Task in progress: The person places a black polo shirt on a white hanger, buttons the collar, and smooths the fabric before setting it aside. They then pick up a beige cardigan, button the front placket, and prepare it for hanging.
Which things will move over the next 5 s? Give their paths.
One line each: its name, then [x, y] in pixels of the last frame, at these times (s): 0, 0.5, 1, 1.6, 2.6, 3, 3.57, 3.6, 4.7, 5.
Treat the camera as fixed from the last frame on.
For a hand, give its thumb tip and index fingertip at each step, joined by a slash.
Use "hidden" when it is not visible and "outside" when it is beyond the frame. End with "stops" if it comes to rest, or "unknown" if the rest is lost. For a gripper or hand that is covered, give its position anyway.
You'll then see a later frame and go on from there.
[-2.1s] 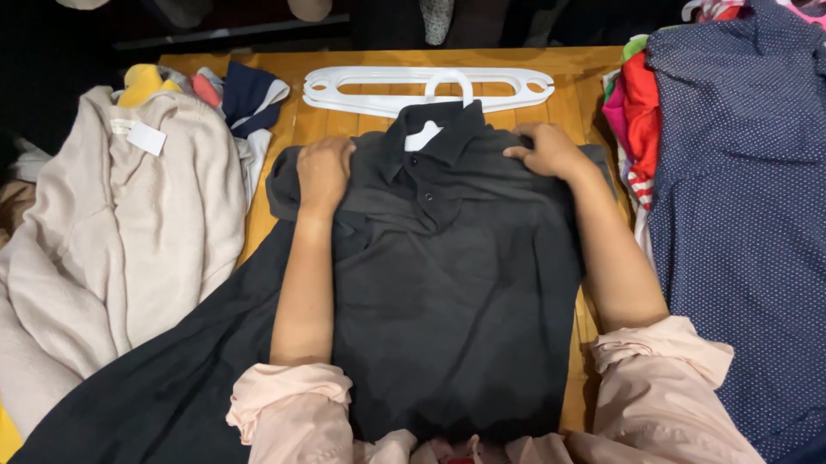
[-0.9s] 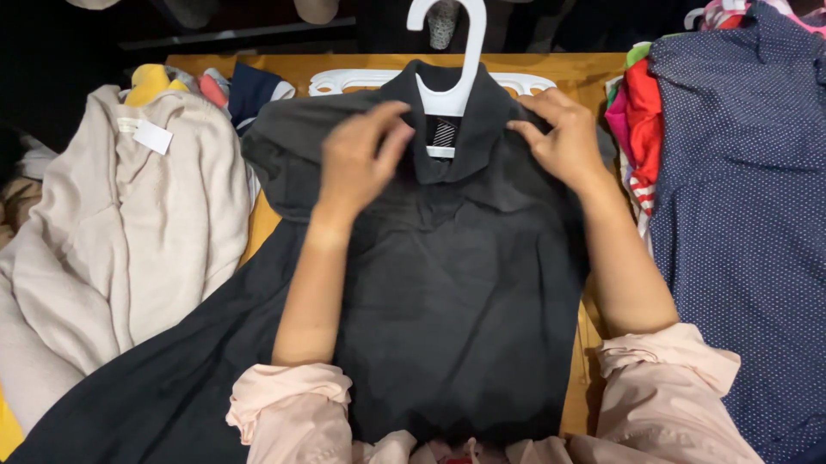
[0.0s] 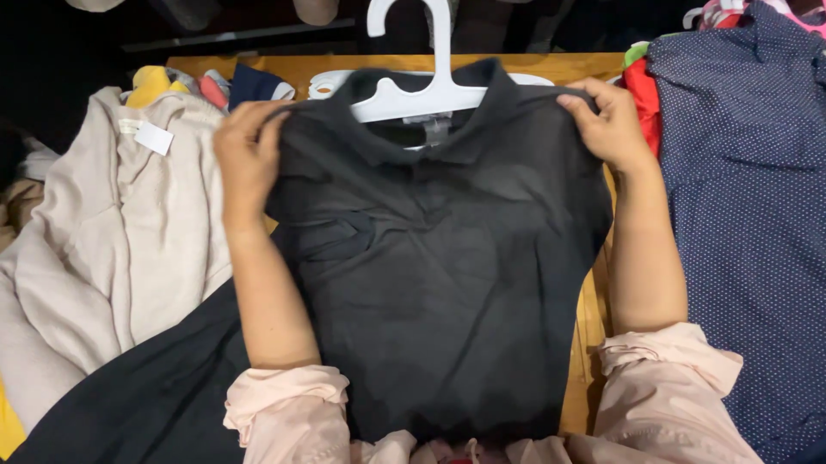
black polo shirt: [439, 258] [445, 268] [421, 246] [440, 258] [441, 274] [432, 273] [427, 267] [427, 268] [414, 277] [417, 283]
white plastic hanger: [439, 90] [429, 110] [332, 60] [393, 87] [395, 104] [395, 104] [395, 104] [395, 104] [438, 95] [478, 122]
left hand: [281, 112]/[292, 104] [355, 148]/[343, 144] [256, 105]/[233, 94] [330, 112]/[323, 90] [445, 111]/[460, 126] [435, 191]/[443, 138] [360, 154]/[353, 129] [351, 149]/[341, 124] [334, 111]/[326, 92] [371, 122]/[368, 97]
right hand: [563, 97]/[558, 92] [562, 90]/[559, 93] [598, 147]/[608, 147] [618, 105]/[610, 111] [479, 172]/[469, 120] [500, 166]/[491, 130] [522, 138]/[532, 113] [521, 142]/[534, 114] [533, 134]/[545, 117] [487, 124]/[492, 127]

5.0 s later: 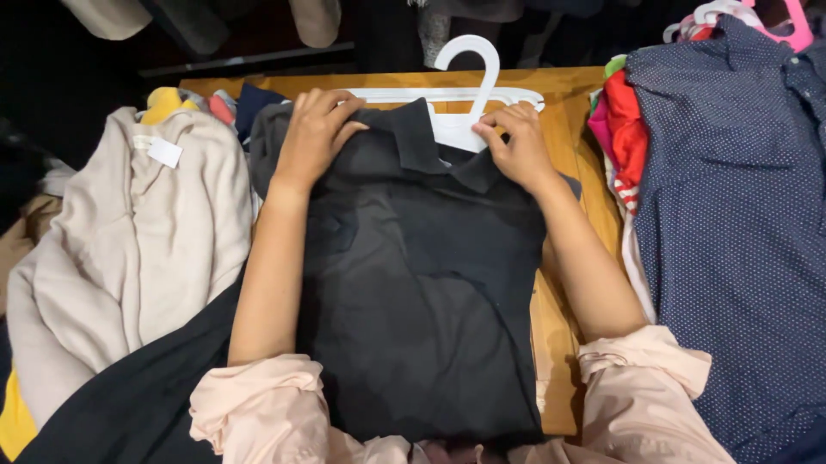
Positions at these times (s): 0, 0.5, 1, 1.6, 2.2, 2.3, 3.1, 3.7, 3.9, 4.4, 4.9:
black polo shirt: [413, 277] [423, 271] [433, 265] [367, 236] [362, 207] [367, 210] [359, 228] [364, 244] stops
white plastic hanger: [467, 124] [492, 120] [509, 98] [288, 42] [164, 66] [157, 68] [100, 90] [108, 105] [113, 105] [144, 131] [140, 138]
left hand: [367, 125]/[364, 102] [370, 113]/[368, 105] [415, 111]/[400, 54] [232, 76]/[207, 61] [127, 123]/[96, 120] [125, 132]/[97, 130] [72, 164]/[41, 166] [78, 179]/[52, 187] [83, 180]/[51, 187] [114, 206]/[80, 194] [280, 305]/[270, 283]
right hand: [476, 125]/[481, 128] [495, 120]/[498, 121] [526, 96]/[535, 102] [478, 228]/[507, 233] [584, 132]/[587, 123] [570, 148]/[577, 135] [523, 346]/[526, 356] [553, 205]/[563, 192] [608, 151]/[623, 132] [527, 186]/[539, 165] [332, 290]/[329, 258]

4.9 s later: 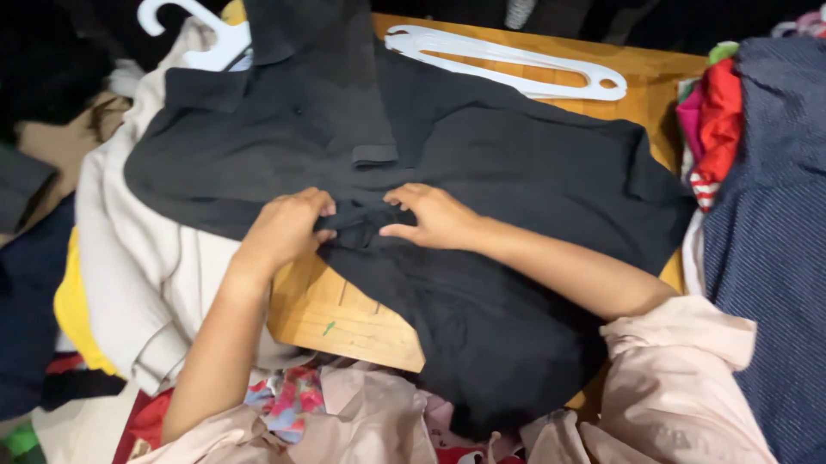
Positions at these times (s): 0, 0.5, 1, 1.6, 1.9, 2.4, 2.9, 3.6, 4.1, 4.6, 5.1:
black polo shirt: [426, 193] [396, 209] [379, 211] [414, 196] [416, 207] [414, 201] [414, 196] [313, 158] [329, 154] [328, 155] [333, 128]
white plastic hanger: [226, 45] [226, 45] [226, 45] [226, 45] [226, 45] [226, 45] [226, 45] [226, 45] [236, 46] [236, 52] [201, 11]
left hand: [329, 238]/[324, 215] [315, 261]/[281, 200] [202, 247]/[237, 230] [244, 142]/[234, 122] [401, 308]/[415, 277] [454, 332]/[470, 331] [404, 274]/[427, 273] [154, 228]/[162, 224] [196, 155]/[164, 151] [191, 142]/[177, 149] [158, 125]/[143, 129]
right hand: [384, 232]/[385, 201] [304, 177]/[322, 191] [296, 154]/[312, 173] [382, 207]/[375, 190] [540, 131]/[540, 119] [592, 119]/[592, 112] [605, 57]/[612, 74] [453, 68]/[458, 24] [480, 100]/[506, 69] [440, 115]/[457, 76] [502, 64]/[526, 32]

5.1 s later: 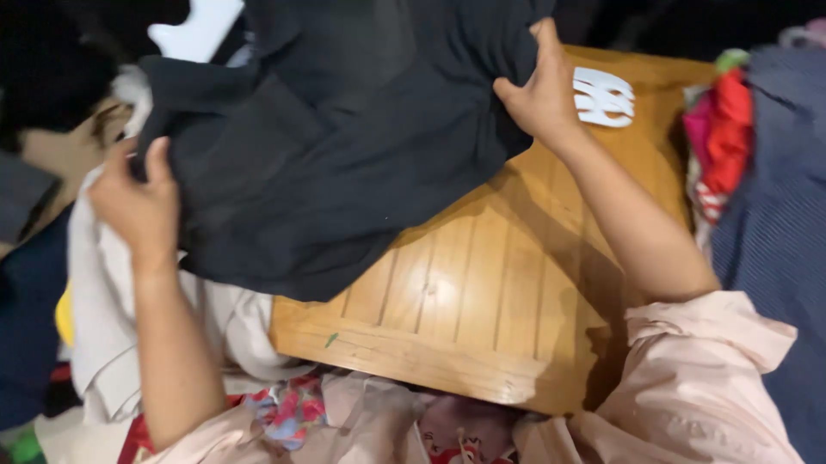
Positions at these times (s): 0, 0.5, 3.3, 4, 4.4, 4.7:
black polo shirt: [336, 142] [684, 142] [821, 280] outside outside outside
white plastic hanger: [204, 28] outside hidden hidden hidden hidden
left hand: [161, 139]/[146, 144] [494, 24]/[482, 19] [748, 308]/[715, 306] [623, 315]/[656, 278] outside [727, 366]/[783, 341]

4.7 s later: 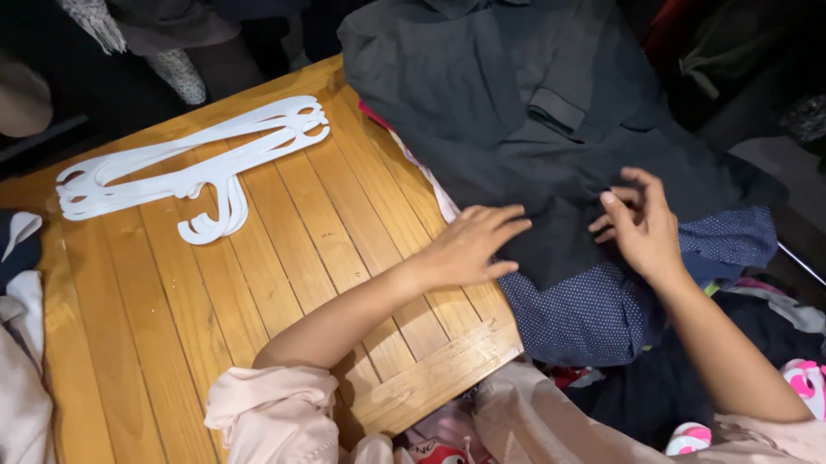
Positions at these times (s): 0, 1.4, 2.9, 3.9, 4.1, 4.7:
black polo shirt: [549, 142] [578, 182] [536, 180] [505, 117] stops
beige knit cardigan: [19, 393] [19, 393] [19, 393] [19, 393] [19, 393] outside
left hand: [513, 269]/[528, 225] [507, 317]/[531, 299] [615, 313]/[621, 306] [310, 275]/[311, 238] [174, 303]/[155, 260] outside
right hand: [608, 197]/[624, 173] [720, 326]/[722, 310] [697, 229]/[702, 229] [438, 79]/[443, 50] [292, 127]/[275, 99] [41, 304]/[49, 255]

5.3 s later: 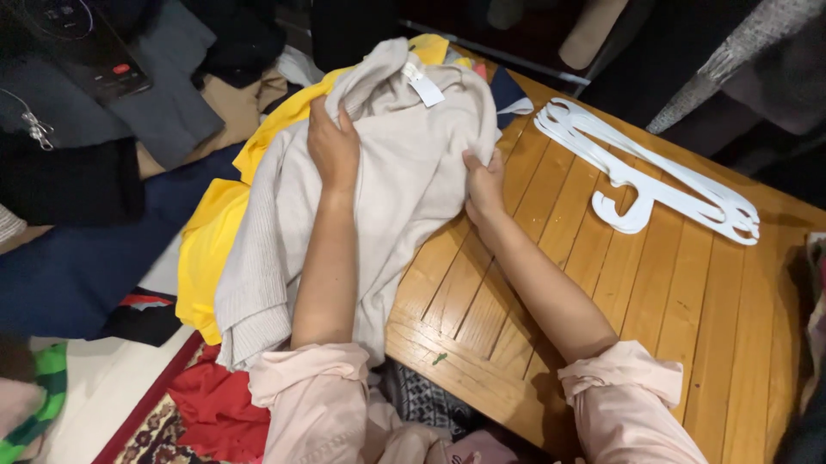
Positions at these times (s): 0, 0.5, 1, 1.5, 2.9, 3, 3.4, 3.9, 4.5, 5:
beige knit cardigan: [361, 200] [348, 196] [489, 300] [541, 284] [532, 350] [534, 349] [534, 348] stops
left hand: [340, 106]/[324, 95] [339, 125]/[333, 100] [502, 135]/[497, 134] [490, 111]/[478, 94] [624, 290]/[631, 286] [624, 289]/[636, 289] [621, 292]/[630, 291] [623, 300]/[629, 295] [619, 288]/[626, 278] [609, 282]/[627, 274]
right hand: [468, 149]/[476, 143] [470, 216]/[470, 222] [726, 327]/[726, 339] outside [638, 295]/[635, 283] [637, 297]/[633, 284] [631, 303]/[625, 288] [629, 305]/[630, 299] [662, 283]/[660, 277] [653, 302]/[656, 288]

